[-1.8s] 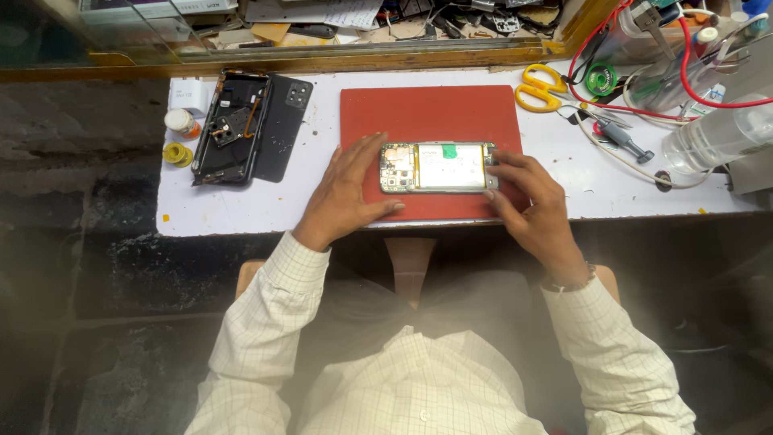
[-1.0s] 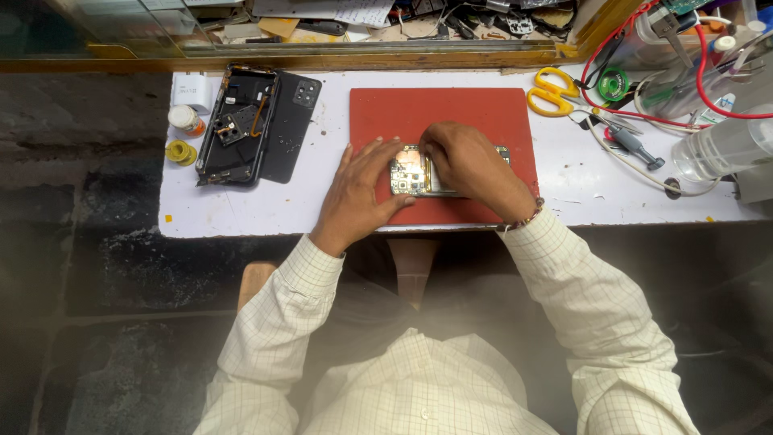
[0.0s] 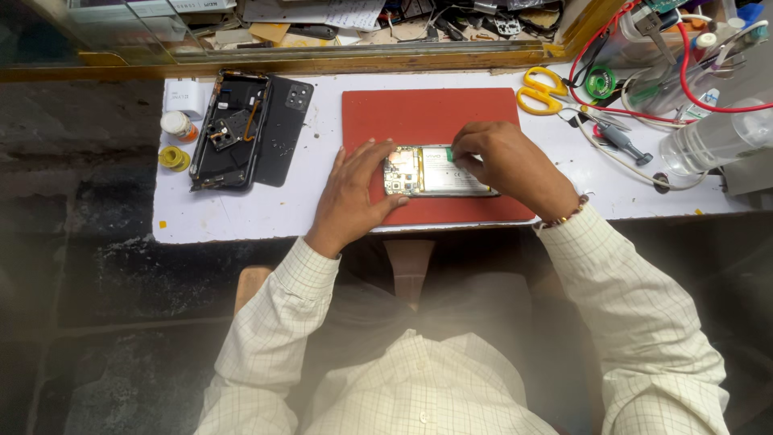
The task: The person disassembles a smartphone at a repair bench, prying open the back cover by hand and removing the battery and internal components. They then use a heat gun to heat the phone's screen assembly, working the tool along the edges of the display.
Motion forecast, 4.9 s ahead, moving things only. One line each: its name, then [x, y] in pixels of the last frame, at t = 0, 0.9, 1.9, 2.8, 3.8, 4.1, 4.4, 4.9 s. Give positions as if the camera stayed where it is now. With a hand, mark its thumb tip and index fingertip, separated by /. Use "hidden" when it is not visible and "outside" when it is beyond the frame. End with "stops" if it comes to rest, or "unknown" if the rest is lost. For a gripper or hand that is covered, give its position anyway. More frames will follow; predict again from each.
opened smartphone body with screen: [441, 170] [440, 170] [439, 170] [459, 155] [464, 153] stops
left hand: [408, 202]/[393, 145] [406, 202]/[393, 146] [444, 147]/[443, 137] [436, 161]/[456, 146] [447, 158]/[446, 158] [447, 150]/[441, 147] [450, 145]/[443, 144] [451, 152]/[437, 147]
right hand: [461, 162]/[457, 156] [463, 168]/[456, 155] [458, 144]/[457, 134] [466, 154]/[454, 163] [462, 154]/[453, 163] [457, 154]/[450, 164] [463, 148]/[449, 163] [462, 150]/[449, 159]

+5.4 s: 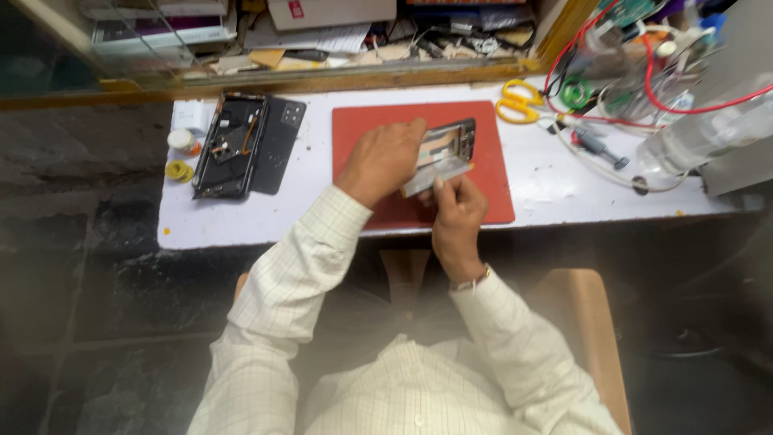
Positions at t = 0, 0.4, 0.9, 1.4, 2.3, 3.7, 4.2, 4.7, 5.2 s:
opened smartphone body with screen: [429, 147] [432, 150] [445, 182] [426, 172] [422, 172] [423, 162] [407, 143] stops
silver phone battery with yellow edge: [437, 178] [436, 177] [465, 213] [520, 214] [299, 180] [251, 135] stops
left hand: [426, 149]/[418, 143] [425, 141]/[422, 133] [443, 154]/[448, 161] [421, 147]/[422, 148] [265, 175]/[266, 160] [338, 138]/[320, 124] [362, 101]/[428, 109] [366, 96]/[424, 108] [373, 100]/[417, 104]
right hand: [438, 174]/[438, 191] [440, 184]/[436, 198] [476, 227]/[476, 216] [526, 239]/[535, 241] [394, 248]/[402, 206] [437, 192]/[472, 121] [410, 186]/[438, 156] [438, 151]/[432, 137] [413, 134]/[407, 116]

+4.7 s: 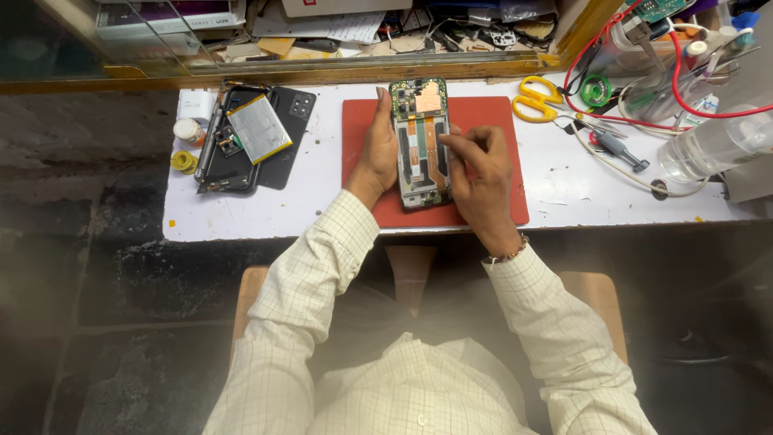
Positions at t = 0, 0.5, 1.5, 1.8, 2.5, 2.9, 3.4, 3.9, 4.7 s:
left hand: [378, 90]/[438, 104] [384, 95]/[430, 100] [389, 97]/[440, 104] [389, 98]/[438, 106] [391, 97]/[438, 102] [391, 96]/[441, 107] [391, 97]/[442, 109] [392, 101]/[438, 131] [390, 96]/[437, 105]
right hand: [450, 150]/[445, 135] [425, 132]/[421, 113] [433, 127]/[426, 118] [430, 124]/[426, 119] [436, 129]/[425, 120] [435, 125]/[427, 119] [425, 135]/[428, 130] [426, 144]/[448, 144] [414, 144]/[416, 128]

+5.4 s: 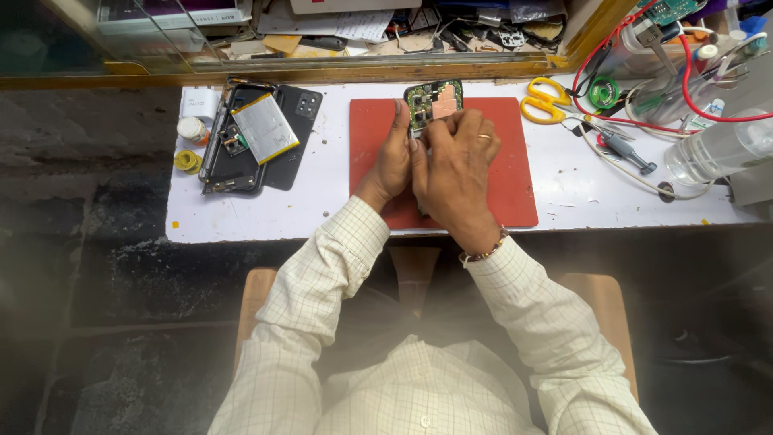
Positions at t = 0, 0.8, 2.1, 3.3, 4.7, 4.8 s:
opened smartphone body with screen: [432, 128] [434, 128] [433, 135] [431, 148] stops
left hand: [394, 103]/[465, 117] [399, 102]/[446, 119] [392, 106]/[460, 128] [390, 98]/[453, 122] [394, 93]/[440, 108] [395, 93]/[442, 109]
right hand: [412, 144]/[427, 137] [420, 143]/[428, 141] [413, 141]/[431, 155] [437, 161]/[434, 176] [433, 181]/[415, 166] [432, 177]/[415, 167]

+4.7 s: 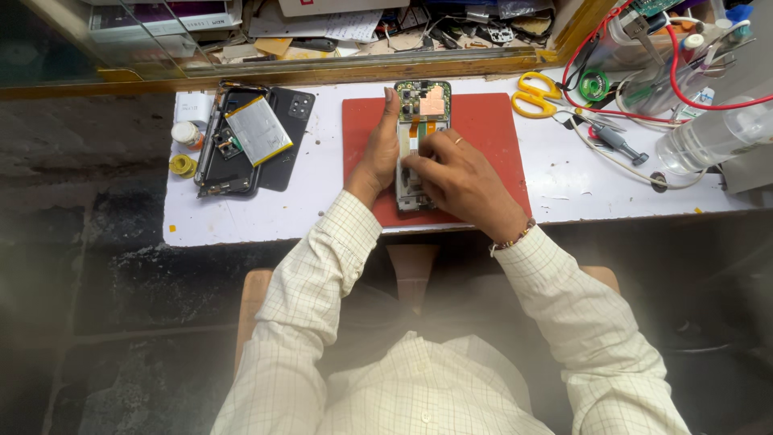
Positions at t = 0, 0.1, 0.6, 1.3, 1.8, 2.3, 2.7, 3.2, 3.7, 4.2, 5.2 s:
left hand: [386, 92]/[432, 105] [387, 91]/[434, 106] [401, 94]/[445, 120] [395, 92]/[439, 112] [395, 92]/[441, 114] [399, 95]/[445, 121] [393, 94]/[443, 111] [378, 91]/[444, 105] [380, 90]/[431, 97] [381, 91]/[434, 99] [382, 91]/[439, 92]
right hand: [426, 178]/[408, 163] [425, 173]/[408, 163] [436, 192]/[422, 184] [433, 194]/[417, 174] [432, 191]/[417, 187] [440, 200]/[421, 194] [447, 192]/[428, 185] [436, 185]/[436, 174] [419, 133]/[414, 107] [437, 160]/[435, 150] [404, 204]/[427, 176]

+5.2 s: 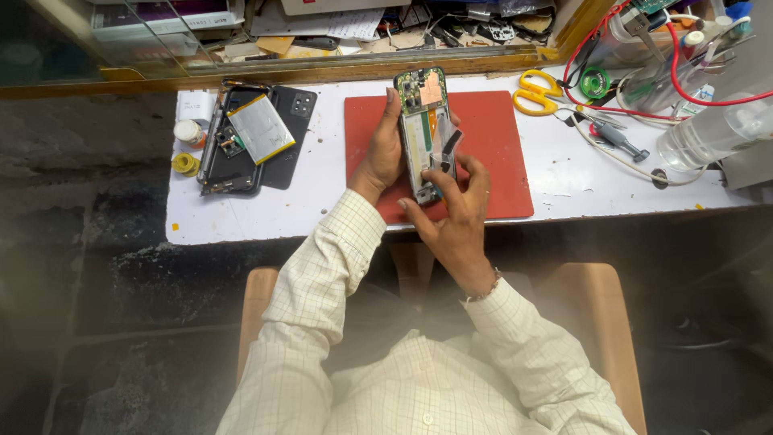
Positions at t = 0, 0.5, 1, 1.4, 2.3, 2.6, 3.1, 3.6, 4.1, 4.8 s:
opened smartphone body with screen: [428, 135] [436, 122] [456, 114] [453, 115] [444, 116] [431, 150] [444, 151] [417, 154] stops
left hand: [385, 89]/[441, 90] [419, 104]/[413, 60] [436, 119]/[409, 59] [415, 101]/[402, 73] [394, 105]/[386, 94] [390, 142]/[380, 123] [393, 160]/[389, 141] [375, 162]/[371, 139] stops
right hand: [407, 201]/[430, 173] [449, 183]/[452, 161] [498, 160]/[481, 143] [508, 154]/[486, 136] [516, 147]/[524, 126] [487, 156]/[499, 129] [496, 152]/[520, 131] [709, 175]/[723, 170] outside outside

